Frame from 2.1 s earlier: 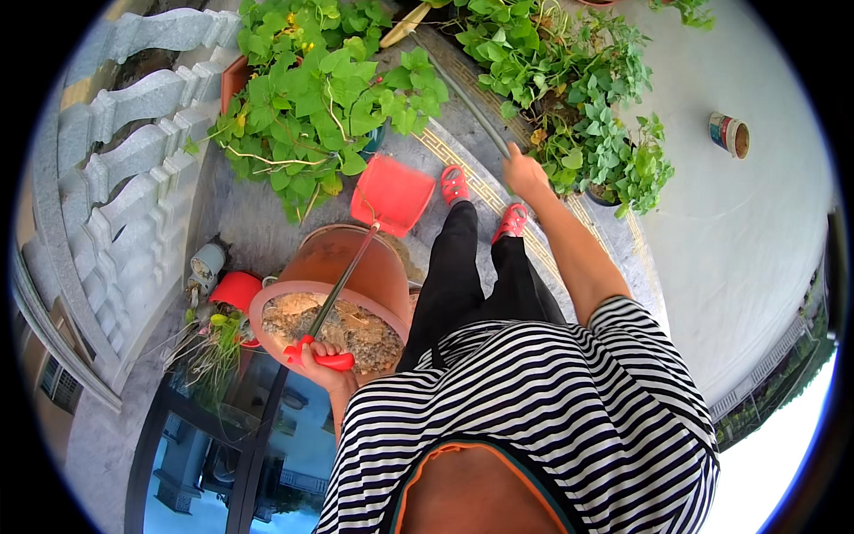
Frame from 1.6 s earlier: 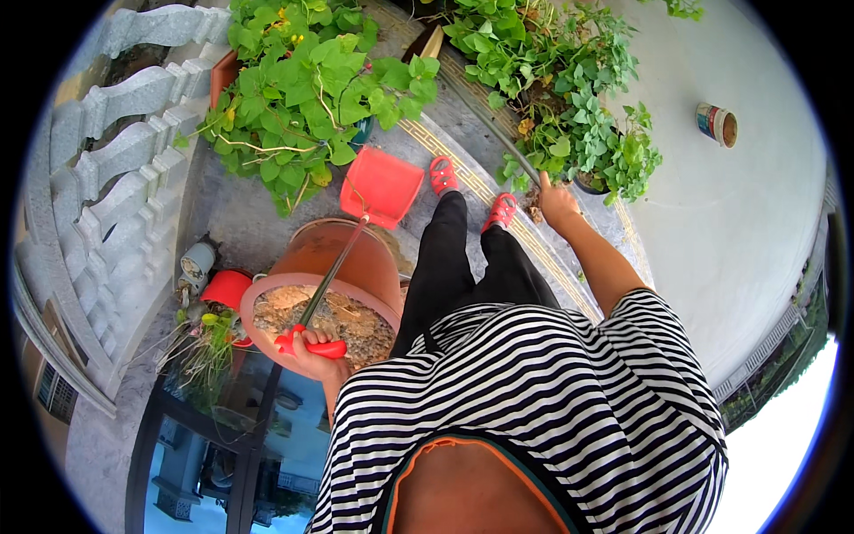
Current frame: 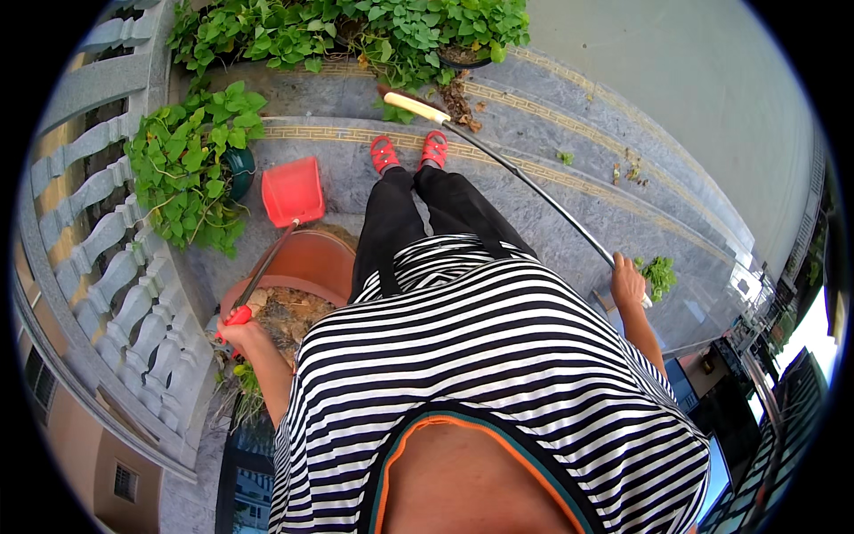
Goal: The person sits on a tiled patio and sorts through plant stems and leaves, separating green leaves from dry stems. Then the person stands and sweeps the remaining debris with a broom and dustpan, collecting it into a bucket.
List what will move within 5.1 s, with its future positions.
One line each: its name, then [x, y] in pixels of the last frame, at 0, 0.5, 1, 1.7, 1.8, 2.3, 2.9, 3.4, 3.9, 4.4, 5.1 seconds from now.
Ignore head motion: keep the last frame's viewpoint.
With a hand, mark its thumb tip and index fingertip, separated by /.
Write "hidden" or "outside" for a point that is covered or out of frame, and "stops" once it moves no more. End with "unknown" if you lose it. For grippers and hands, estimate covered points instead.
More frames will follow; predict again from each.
long-handled broom with brown bristles: [504, 163] [510, 154] [487, 160] [465, 150] [477, 156] [545, 178] [630, 201] [587, 175] [635, 182] [616, 137] [673, 156]
red long-handled dustpan: [294, 196] [295, 195] [296, 194] [299, 192] [301, 194] [351, 163] [472, 108] [503, 103] [556, 112] [615, 126] [673, 133]
clump of dry brown leaves and stems: [460, 101] [461, 111] [466, 115] [586, 149] stops
left hand: [219, 319]/[227, 321] [214, 324]/[223, 325] [207, 320]/[214, 323] [207, 314]/[212, 319] [206, 313]/[211, 318] [219, 306]/[228, 311] [284, 219]/[294, 237] [333, 123]/[346, 147] [495, 105]/[472, 94] [619, 164]/[592, 130] [731, 188]/[718, 146]
right hand: [617, 272]/[618, 254] [545, 242]/[549, 253] [519, 228]/[529, 236] [500, 223]/[505, 235] [514, 229]/[522, 237] [571, 250]/[575, 257] [651, 248]/[655, 251] [606, 241]/[606, 247] [645, 234]/[648, 240] [622, 194]/[619, 195] [676, 190]/[673, 189]

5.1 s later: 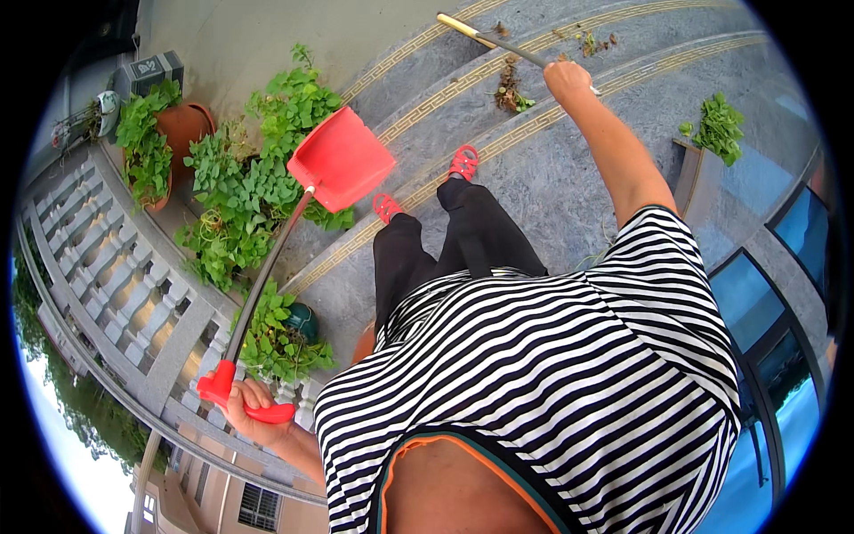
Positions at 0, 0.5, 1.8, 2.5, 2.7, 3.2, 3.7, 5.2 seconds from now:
long-handled broom with brown bristles: [507, 47] [504, 90] [554, 24] [585, 29] [571, 21] [566, 1] outside outside
red long-handled dustpan: [340, 162] [311, 77] outside outside outside hidden hidden hidden
left hand: [233, 388]/[216, 366] [165, 294]/[150, 271] outside unknown
right hand: [559, 78]/[558, 77] [554, 180]/[566, 167] [573, 102]/[584, 95] [532, 70]/[540, 73] [497, 48]/[513, 53] [465, 11]/[483, 16] outside outside

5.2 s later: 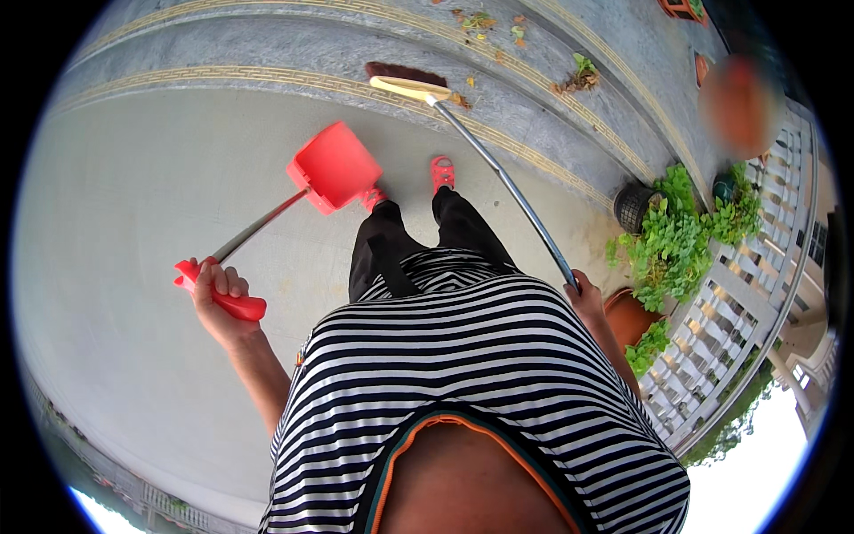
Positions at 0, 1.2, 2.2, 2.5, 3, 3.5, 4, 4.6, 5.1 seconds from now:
long-handled broom with brown bristles: [494, 166] [587, 172] [560, 160] [528, 146] [509, 126] [502, 121] [536, 128] [665, 195] [658, 189]
red long-handled dustpan: [332, 170] [384, 114] [378, 106] [370, 105] [372, 100] [345, 88] [354, 91] [426, 103] [409, 102]
left hand: [209, 266]/[201, 260] [505, 53]/[493, 46] outside outside outside outside outside outside/[537, 5] [538, 27]/[461, 56]
right hand: [565, 284]/[570, 273] [613, 272]/[617, 265] [601, 265]/[602, 256] [581, 241]/[579, 236] [575, 237]/[571, 233] [565, 231]/[558, 222] [604, 283]/[598, 267] [651, 280]/[651, 274] [640, 258]/[642, 252]

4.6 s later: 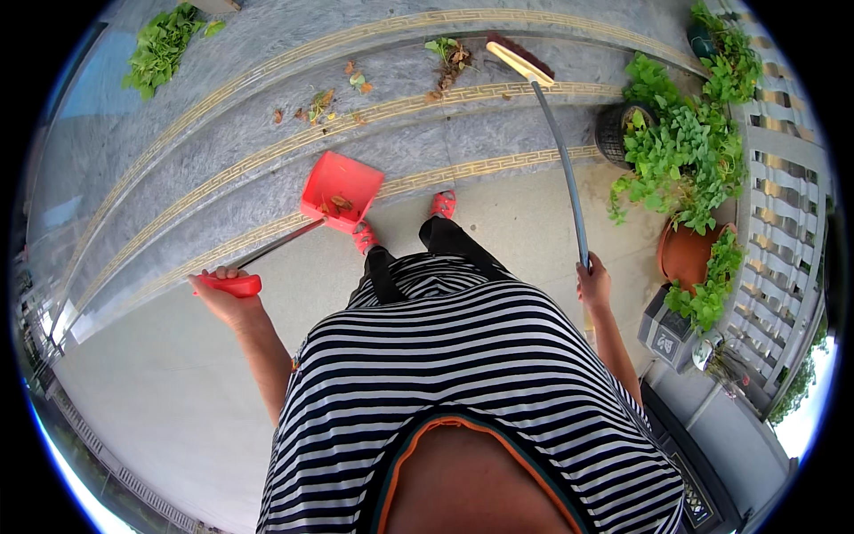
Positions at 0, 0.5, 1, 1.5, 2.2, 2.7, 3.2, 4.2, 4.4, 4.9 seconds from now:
long-handled broom with brown bristles: [562, 150] [561, 141] [543, 132] [531, 145] [533, 134] [539, 132] [540, 131] [554, 127] [546, 131] [473, 167]
green leafy sprig: [442, 48] [442, 48] [442, 48] [439, 45] [394, 40] [365, 26] [394, 122] hidden hidden hidden
clump of dry brown leaves and stems: [451, 68] [451, 68] [451, 68] [451, 68] [451, 68] [451, 68] [451, 68] [451, 68] [451, 68] [431, 77]
left hand: [201, 269]/[211, 270] [217, 290]/[230, 299] [370, 87]/[366, 78] [443, 59]/[436, 54] [417, 58]/[392, 48] [355, 31]/[357, 39] [382, 125]/[379, 125] [183, 295]/[185, 294] [201, 303]/[217, 280] [242, 270]/[248, 286]
right hand: [580, 265]/[585, 254] [564, 241]/[573, 228] [551, 252]/[562, 239] [532, 262]/[544, 250] [531, 257]/[544, 244] [540, 255]/[553, 241] [541, 255]/[555, 240] [560, 220]/[565, 212] [540, 213]/[549, 212] [476, 249]/[487, 241]

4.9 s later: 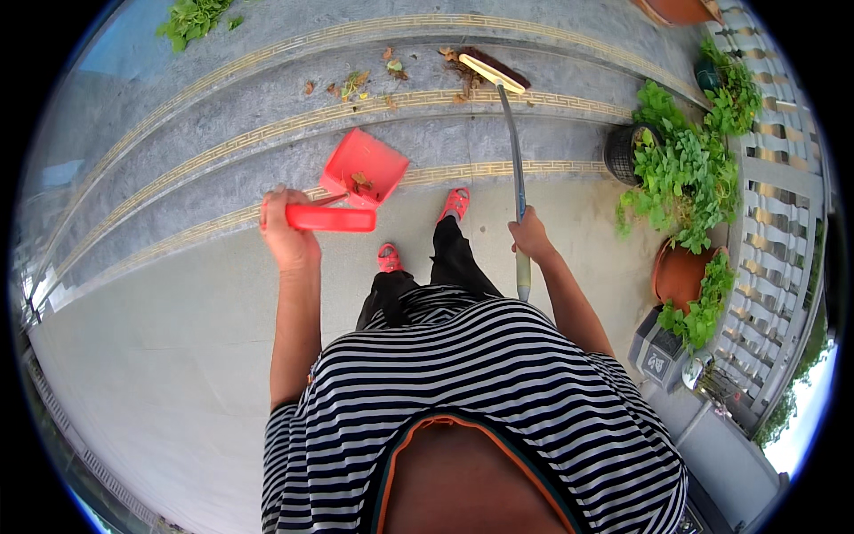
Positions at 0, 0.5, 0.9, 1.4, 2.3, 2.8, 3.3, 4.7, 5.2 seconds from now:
long-handled broom with brown bristles: [515, 144] [514, 154] [529, 226] [599, 179] [568, 168] [536, 215] [516, 139] [446, 168] [423, 165]
red long-handled dustpan: [363, 171] [440, 162] [446, 163] [438, 163] [423, 166] [414, 166] [365, 164] [346, 171] [347, 171]
clump of dry brown leaves and stems: [463, 73] [454, 82] [452, 122] [450, 177] [428, 173] [418, 170] [368, 165] [344, 175] [346, 175]
small scraps of yellow-green and brown leaves: [355, 85] [355, 85] [355, 85] [355, 85] [355, 85] [355, 85] [355, 85] [343, 177] [343, 177]
left hand: [281, 187]/[283, 206] [408, 150]/[409, 164] [483, 128]/[493, 138] [494, 147]/[501, 159] [463, 162]/[467, 172] [401, 165]/[415, 172] [300, 181]/[312, 183] [240, 185]/[262, 182] [247, 184]/[270, 183]
right hand: [511, 222]/[520, 217] [525, 241]/[533, 231] [579, 332]/[579, 319] [605, 262]/[610, 250] [569, 244]/[574, 234] [591, 315]/[588, 292] [531, 205]/[534, 197] [542, 256]/[531, 226] [493, 221]/[483, 201]

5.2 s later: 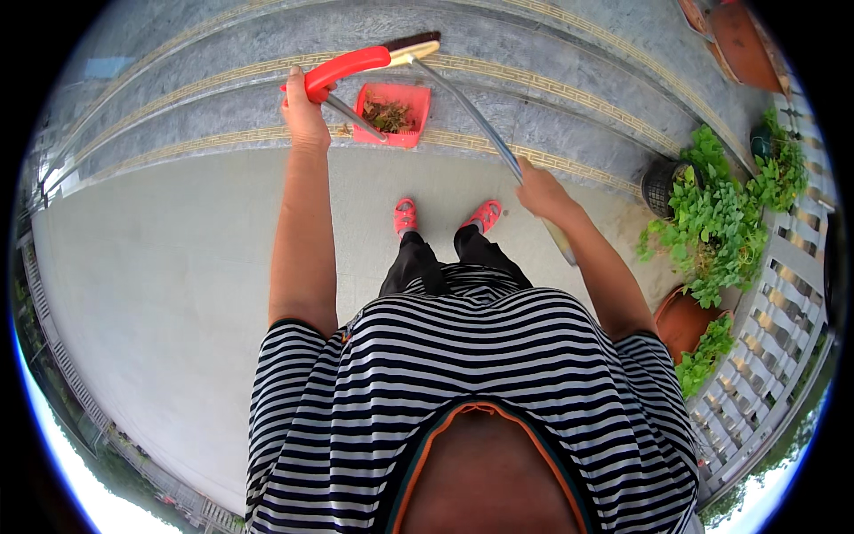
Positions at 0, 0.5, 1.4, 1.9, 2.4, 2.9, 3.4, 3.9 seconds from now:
long-handled broom with brown bristles: [470, 111] [513, 108] [598, 223] [524, 202] [503, 171] [458, 192] [433, 193] [410, 137]
red long-handled dustpan: [390, 116] [402, 119] [414, 149] [400, 164] [384, 167] [366, 172] [347, 186] [338, 196]
clump of dry brown leaves and stems: [388, 117] [399, 120] [409, 149] [395, 163] [378, 167] [362, 171] [343, 185] [335, 198]
small scraps of yellow-green and brown leaves: [384, 120] [388, 119] [393, 145] [385, 158] [381, 160] [373, 164] [358, 177] [350, 194]
left hand: [295, 71]/[317, 77] [293, 70]/[323, 72] [237, 185]/[265, 196] [280, 184]/[303, 192] [275, 168]/[302, 171] [257, 191]/[278, 196] [258, 221]/[276, 225] [234, 279]/[254, 278]
right hand: [525, 184]/[520, 163] [534, 192]/[539, 174] [590, 312]/[589, 305] [542, 292]/[549, 276] [520, 249]/[526, 229] [538, 284]/[532, 250] [507, 256]/[496, 227] [462, 195]/[457, 165]

